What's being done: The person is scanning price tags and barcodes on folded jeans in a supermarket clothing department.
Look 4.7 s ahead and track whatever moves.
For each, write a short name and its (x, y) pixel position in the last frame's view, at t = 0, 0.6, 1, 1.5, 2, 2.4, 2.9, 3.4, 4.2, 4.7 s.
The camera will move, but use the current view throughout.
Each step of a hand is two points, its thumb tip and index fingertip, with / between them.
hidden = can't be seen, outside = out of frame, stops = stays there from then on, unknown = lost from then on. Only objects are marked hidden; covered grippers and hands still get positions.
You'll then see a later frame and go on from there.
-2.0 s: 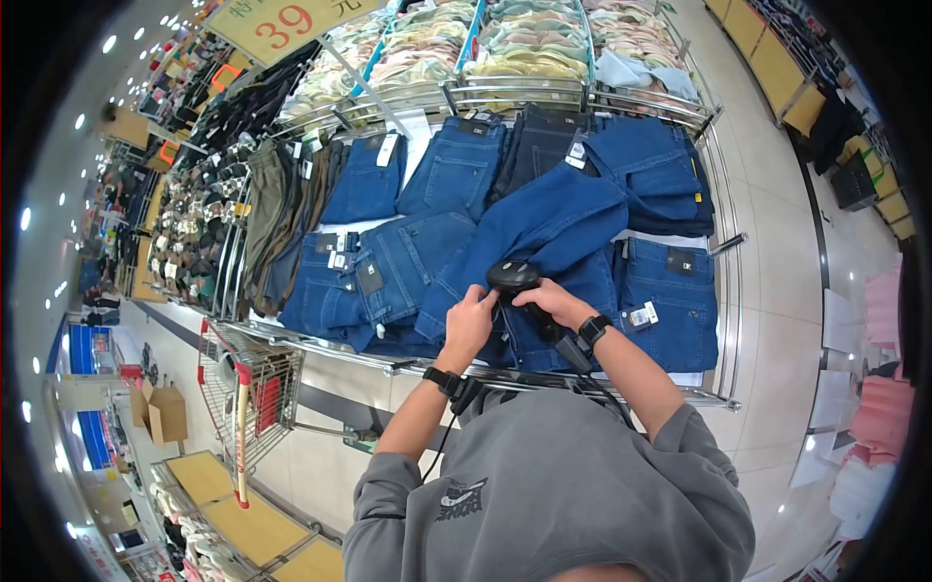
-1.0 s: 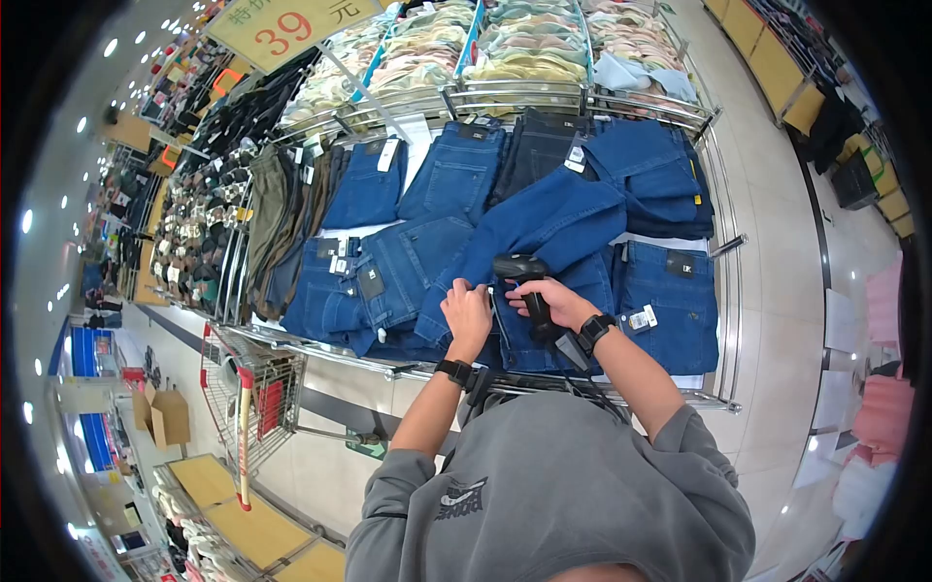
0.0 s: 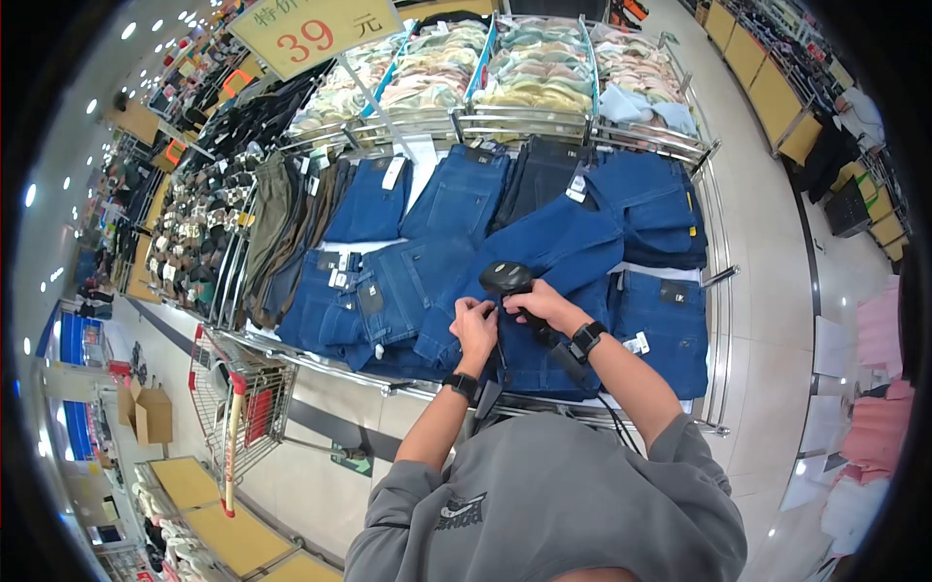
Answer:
black handheld barcode scanner: (511, 285) (504, 298) (503, 299) (493, 305) (493, 300) (497, 293) (506, 289) (594, 331) (636, 332) (665, 304)
dark blue jeans with DK patch: (536, 262) (547, 269) (543, 268) (542, 276) (537, 276) (537, 274) (537, 275) (536, 302) (542, 317) (560, 313)
left hand: (495, 312)/(491, 306) (504, 320)/(496, 314) (497, 319)/(484, 319) (493, 323)/(484, 325) (495, 325)/(487, 327) (494, 339)/(486, 341) (482, 373)/(476, 379) (490, 379)/(483, 346) (541, 370)/(547, 338) (574, 353)/(562, 346)
right hand: (507, 303)/(505, 302) (504, 313)/(503, 315) (501, 314)/(499, 310) (495, 324)/(499, 320) (498, 317)/(507, 314) (503, 311)/(510, 306) (508, 311)/(511, 307) (594, 348)/(592, 342) (627, 355)/(612, 323) (640, 322)/(673, 269)

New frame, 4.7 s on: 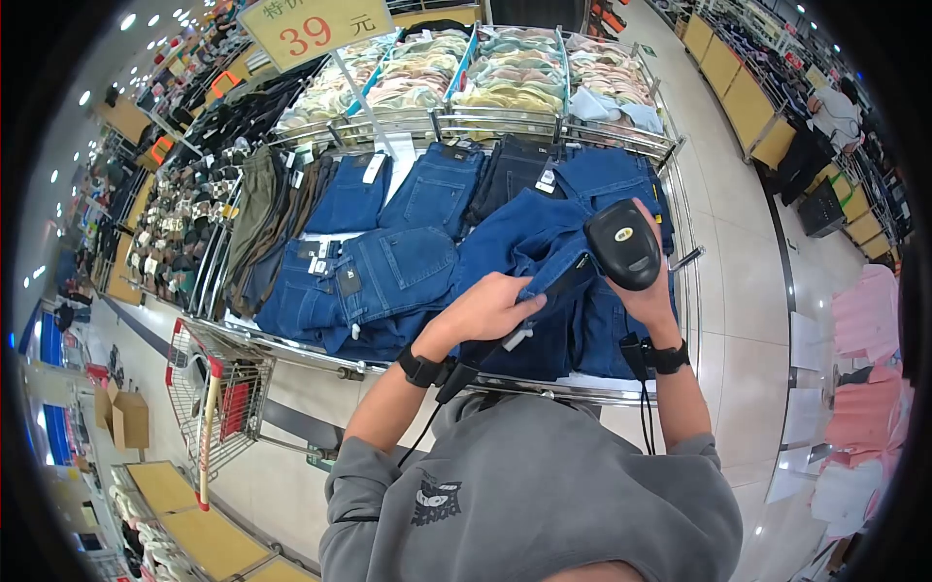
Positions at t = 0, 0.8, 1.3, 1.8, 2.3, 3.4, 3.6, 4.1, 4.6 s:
black handheld barcode scanner: (623, 247) (713, 124) (766, 139) (765, 166) (663, 191) (652, 132) (728, 33) (666, 260) (654, 306)
dark blue jeans with DK patch: (527, 262) (590, 199) (569, 219) (569, 206) (530, 230) (510, 193) (525, 95) (525, 214) (521, 247)
left hand: (542, 300)/(531, 297) (571, 355)/(559, 303) (428, 215)/(443, 211) (424, 178)/(428, 156) (449, 165)/(439, 152) (392, 119)/(395, 106) (353, 21)/(347, 12) (404, 282)/(415, 266) (422, 328)/(428, 313)
right hand: (602, 266)/(627, 215) (655, 133)/(681, 113) (730, 135)/(749, 118) (736, 179)/(749, 148) (647, 203)/(642, 184) (639, 158)/(644, 156) (698, 46)/(706, 35) (646, 282)/(655, 259) (635, 331)/(641, 311)

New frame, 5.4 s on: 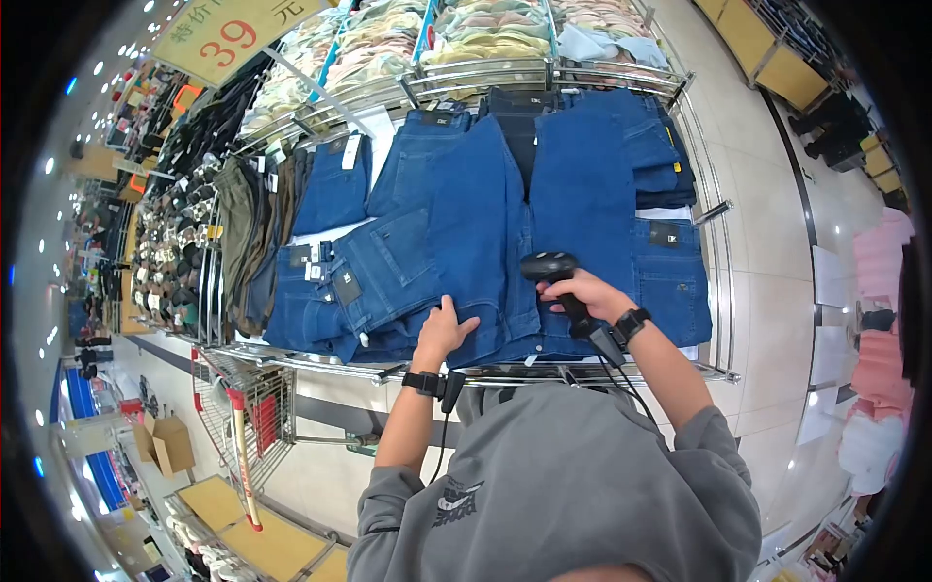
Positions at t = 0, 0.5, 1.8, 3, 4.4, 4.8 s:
black handheld barcode scanner: (553, 276) (545, 277) (569, 275) (627, 145) (555, 227) (553, 279)
dark blue jeans with DK patch: (527, 247) (528, 243) (537, 229) (535, 238) (466, 241) (476, 238)
left hand: (475, 320)/(448, 305) (450, 318)/(444, 320) (516, 301)/(504, 254) (648, 316)/(651, 317) (460, 346)/(471, 341) (451, 325)/(446, 328)
right hand: (548, 292)/(539, 281) (540, 295)/(534, 288) (562, 289)/(554, 285) (619, 153)/(615, 153) (546, 241)/(544, 239) (547, 299)/(544, 291)

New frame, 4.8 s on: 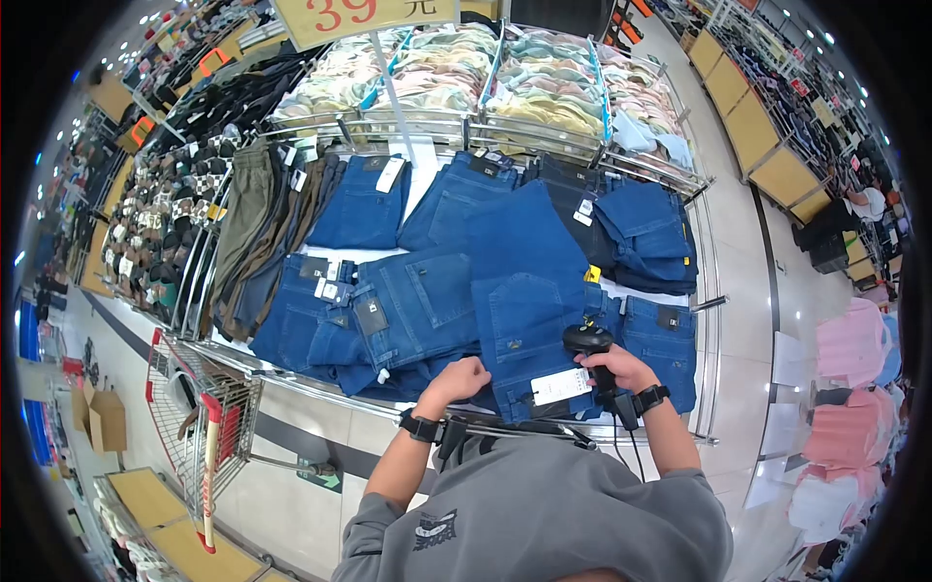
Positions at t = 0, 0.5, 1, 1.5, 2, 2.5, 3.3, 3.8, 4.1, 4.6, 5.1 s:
black handheld barcode scanner: (590, 348) (589, 359) (593, 367) (603, 309) (594, 280) (623, 238) (714, 244) (755, 218) (478, 315) (594, 306) (611, 333)
dark blue jeans with DK patch: (527, 298) (529, 297) (529, 303) (529, 301) (528, 297) (543, 280) (591, 248) (657, 295) (577, 299) (542, 341) (539, 341)
left hand: (488, 377)/(479, 378) (505, 379)/(496, 367) (506, 389)/(505, 380) (490, 306)/(493, 297) (497, 285)/(490, 263) (503, 275)/(487, 222) (534, 254)/(529, 199) (611, 355)/(617, 320) (607, 404)/(583, 406) (505, 321)/(493, 311) (512, 337)/(494, 329)
right hand: (583, 364)/(578, 357) (582, 377)/(575, 370) (586, 386)/(582, 380) (592, 321)/(585, 315) (586, 294)/(575, 278) (611, 260)/(607, 230) (684, 272)/(698, 231) (722, 253)/(739, 197) (512, 336)/(505, 309) (589, 336)/(582, 316) (596, 345)/(596, 336)

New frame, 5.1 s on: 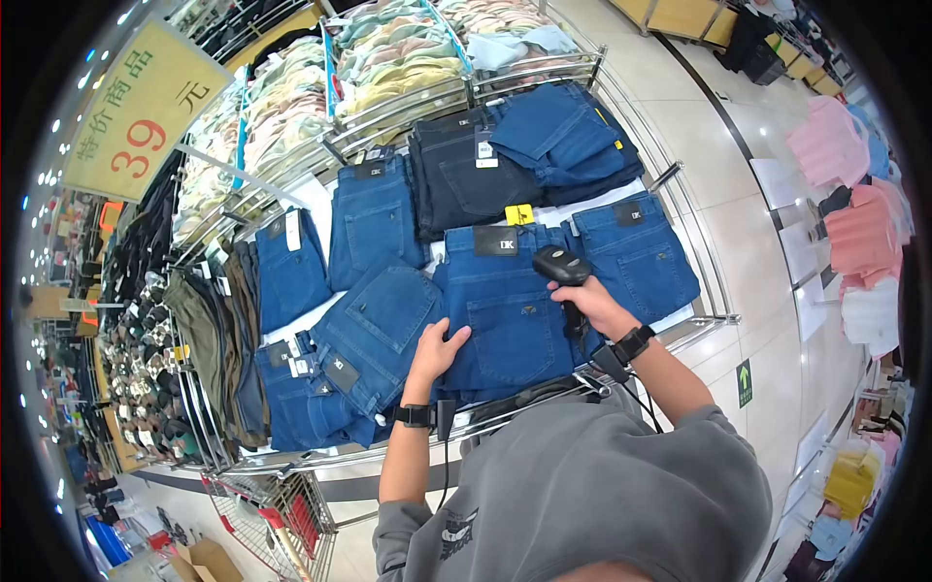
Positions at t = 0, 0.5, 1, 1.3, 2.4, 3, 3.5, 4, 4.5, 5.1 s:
black handheld barcode scanner: (564, 274) (539, 274) (552, 276) (549, 267) (525, 203) (545, 253) (543, 259) (545, 293) (547, 297) (561, 277)
left hand: (467, 330)/(449, 328) (464, 327)/(445, 322) (463, 334)/(450, 330) (466, 333)/(448, 330) (509, 330)/(503, 294) (476, 293)/(473, 271) (494, 283)/(504, 292) (509, 291)/(517, 286) (523, 293)/(514, 289) (514, 310)/(498, 307)
right hand: (554, 294)/(551, 283) (537, 298)/(540, 287) (549, 300)/(547, 291) (550, 292)/(547, 278) (518, 214)/(508, 212) (557, 281)/(540, 267) (555, 286)/(541, 269) (538, 307)/(536, 303) (535, 308)/(531, 311) (550, 285)/(549, 289)

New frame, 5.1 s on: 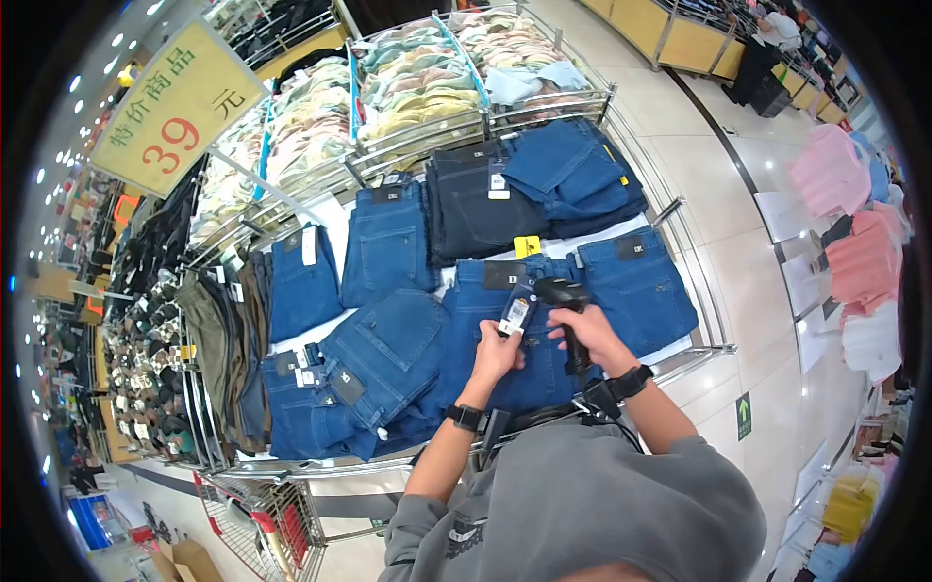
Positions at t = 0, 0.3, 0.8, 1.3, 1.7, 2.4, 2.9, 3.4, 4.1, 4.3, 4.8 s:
black handheld barcode scanner: (564, 304) (565, 296) (557, 292) (544, 281) (572, 284) (574, 291) (734, 223) (707, 244) (661, 254) (650, 270) (654, 270)
dark blue jeans with DK patch: (515, 338) (510, 337) (512, 335) (513, 336) (507, 339) (519, 341) (674, 269) (671, 293) (644, 285) stops
left hand: (518, 334)/(503, 332) (469, 319)/(443, 312) (484, 301)/(454, 289) (493, 293)/(485, 290) (471, 298)/(470, 299) (494, 321)/(492, 318) (666, 245)/(649, 246) (640, 266)/(630, 264) (642, 303)/(638, 270) (639, 307)/(630, 276) (638, 304)/(627, 274)
right hand: (553, 311)/(552, 315) (555, 304)/(555, 305) (550, 299)/(546, 297) (539, 293)/(529, 287) (563, 294)/(555, 287) (573, 307)/(559, 302) (723, 246)/(715, 218) (704, 261)/(696, 246) (659, 268)/(653, 262) (648, 282)/(642, 275) (654, 280)/(646, 274)

